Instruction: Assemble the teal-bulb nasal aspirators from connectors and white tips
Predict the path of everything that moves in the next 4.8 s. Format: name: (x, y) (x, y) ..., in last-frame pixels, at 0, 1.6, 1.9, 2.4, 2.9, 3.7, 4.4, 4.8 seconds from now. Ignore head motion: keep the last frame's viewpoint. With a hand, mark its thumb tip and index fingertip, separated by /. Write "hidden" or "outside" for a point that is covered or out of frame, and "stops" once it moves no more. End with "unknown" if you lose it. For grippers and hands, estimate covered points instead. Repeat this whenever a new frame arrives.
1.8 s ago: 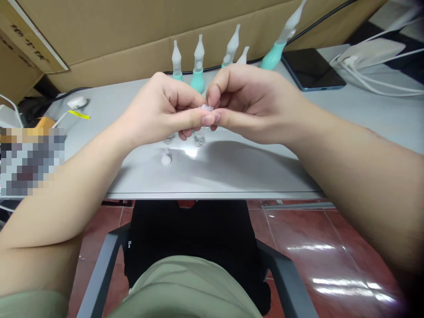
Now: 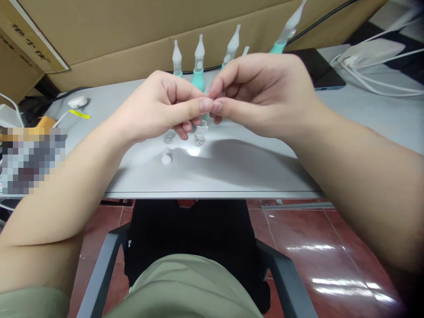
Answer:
teal bulb: hidden (210, 103) (210, 103) (210, 103) (210, 103) (203, 105) (192, 109) (182, 103)
clear plastic connector: hidden hidden hidden (224, 81) (224, 81) (223, 79) (221, 77) (214, 88)
white nozzle tip: (246, 52) (246, 52) (246, 52) (246, 52) (246, 52) (241, 54) (233, 59) (229, 76)
right hand: (194, 116)/(215, 107) (208, 123)/(201, 131) (212, 101)/(201, 104) (222, 73)/(213, 64) (225, 80)/(226, 55) unknown

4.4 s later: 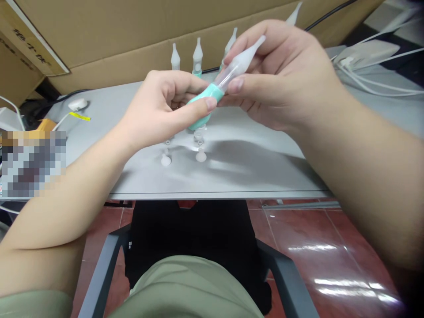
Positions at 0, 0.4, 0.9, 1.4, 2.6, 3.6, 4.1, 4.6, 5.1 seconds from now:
teal bulb: (202, 108) (191, 103) (191, 104) (193, 105) (203, 105) (230, 113) (229, 112) (230, 113) (232, 115)
clear plastic connector: (226, 78) (218, 88) (220, 91) (222, 92) hidden hidden hidden (243, 104) (232, 90)
white nozzle tip: (246, 57) (240, 75) (241, 75) (243, 76) (252, 83) (252, 92) (252, 91) (227, 100) (211, 95)
left hand: (220, 100)/(213, 106) (222, 102)/(201, 110) (226, 107)/(210, 109) (231, 121)/(207, 117) (217, 104)/(217, 83) (243, 89)/(235, 68) (212, 100)/(199, 99) (221, 122)/(232, 77) (222, 107)/(205, 105)
right hand: (214, 99)/(232, 61) (202, 102)/(211, 86) (203, 101)/(213, 89) (204, 93)/(212, 89) (206, 102)/(214, 89) (239, 113)/(235, 108) (236, 112)/(231, 102) (207, 119)/(222, 95) (203, 113)/(217, 96)

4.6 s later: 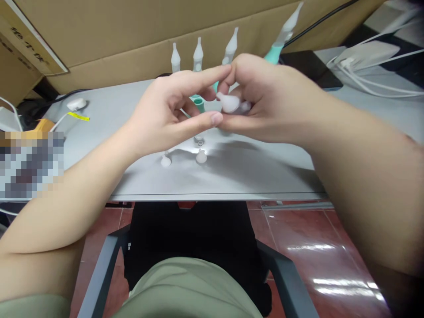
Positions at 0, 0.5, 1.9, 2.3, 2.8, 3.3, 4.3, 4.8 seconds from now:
clear plastic connector: (244, 106) (233, 92) (231, 86) (227, 90) (226, 96) (216, 95) (211, 94) (211, 96)
white nozzle tip: (229, 102) (212, 96) (228, 147) (233, 161) (237, 160) stops
left hand: (223, 126)/(234, 79) (223, 110)/(206, 107) (214, 145)/(232, 157) (221, 148)/(223, 163) (243, 122)/(251, 109) (227, 104)/(220, 94) (213, 102)/(215, 81) (220, 101)/(214, 85)
right hand: (208, 121)/(223, 97) (203, 115)/(218, 99) (209, 101)/(244, 75) (206, 107)/(235, 82) (211, 115)/(229, 87) (199, 118)/(221, 92) (201, 94)/(222, 101) (203, 96)/(224, 101)

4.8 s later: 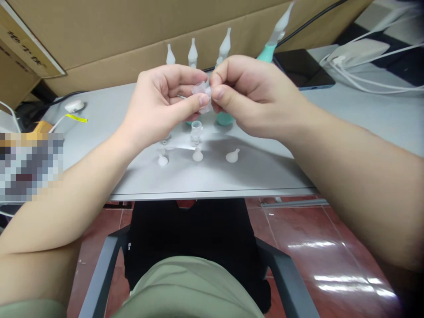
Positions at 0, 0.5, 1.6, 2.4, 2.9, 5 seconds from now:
clear plastic connector: (203, 95) (203, 97) (209, 99) (212, 111) (210, 124) (226, 136)
left hand: (212, 99)/(206, 83) (224, 100)/(211, 84) (220, 106)/(213, 84) (226, 117)/(223, 98) (223, 133)/(223, 105) (211, 146)/(219, 107)
right hand: (195, 94)/(216, 99) (200, 90)/(220, 100) (200, 105)/(224, 103) (201, 108)/(224, 110) (220, 126)/(229, 110) (234, 136)/(232, 120)

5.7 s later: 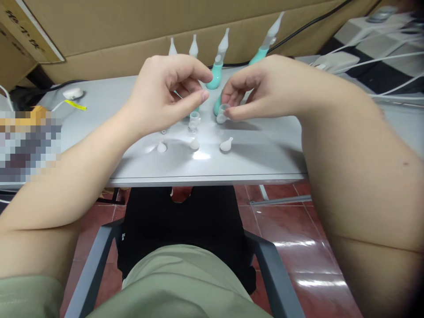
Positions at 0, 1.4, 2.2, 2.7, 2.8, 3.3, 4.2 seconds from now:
white nozzle tip: (226, 145) (224, 143) (222, 114) (215, 100) (213, 97) (215, 92) (219, 94)
left hand: (215, 104)/(215, 93) (216, 110)/(213, 103) (206, 124)/(228, 102) (220, 102)/(223, 103) (218, 98)/(222, 103) (229, 94)/(226, 97) (242, 91)/(219, 103)
right hand: (231, 114)/(227, 110) (225, 139)/(224, 134) (209, 121)/(216, 109) (213, 99)/(214, 82) (215, 93)/(222, 82) (201, 102)/(222, 92) (205, 114)/(231, 98)

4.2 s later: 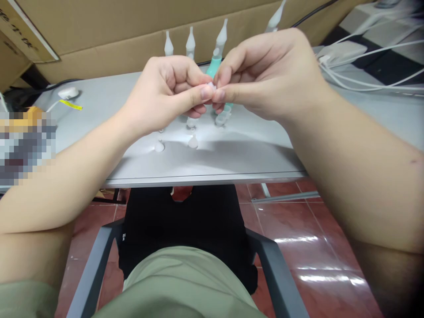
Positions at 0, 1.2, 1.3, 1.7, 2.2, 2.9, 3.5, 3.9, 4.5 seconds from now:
white nozzle tip: (211, 88) (213, 78) (213, 77) (212, 75) (213, 75) (208, 82) (205, 90) (206, 94) (209, 110)
left hand: (233, 84)/(210, 97) (232, 72)/(204, 85) (237, 59)/(201, 82) (214, 64)/(208, 82) (218, 64)/(208, 81) (232, 78)/(209, 80) (221, 99)/(218, 90) (224, 100)/(221, 93) (209, 122)/(207, 119)
right hand: (194, 110)/(223, 92) (188, 86)/(220, 80) (196, 86)/(213, 75) (205, 76)/(203, 77) (194, 77)/(218, 81) (199, 84)/(223, 71) (224, 135)/(213, 133) (221, 136)/(211, 136) (213, 111)/(207, 92)

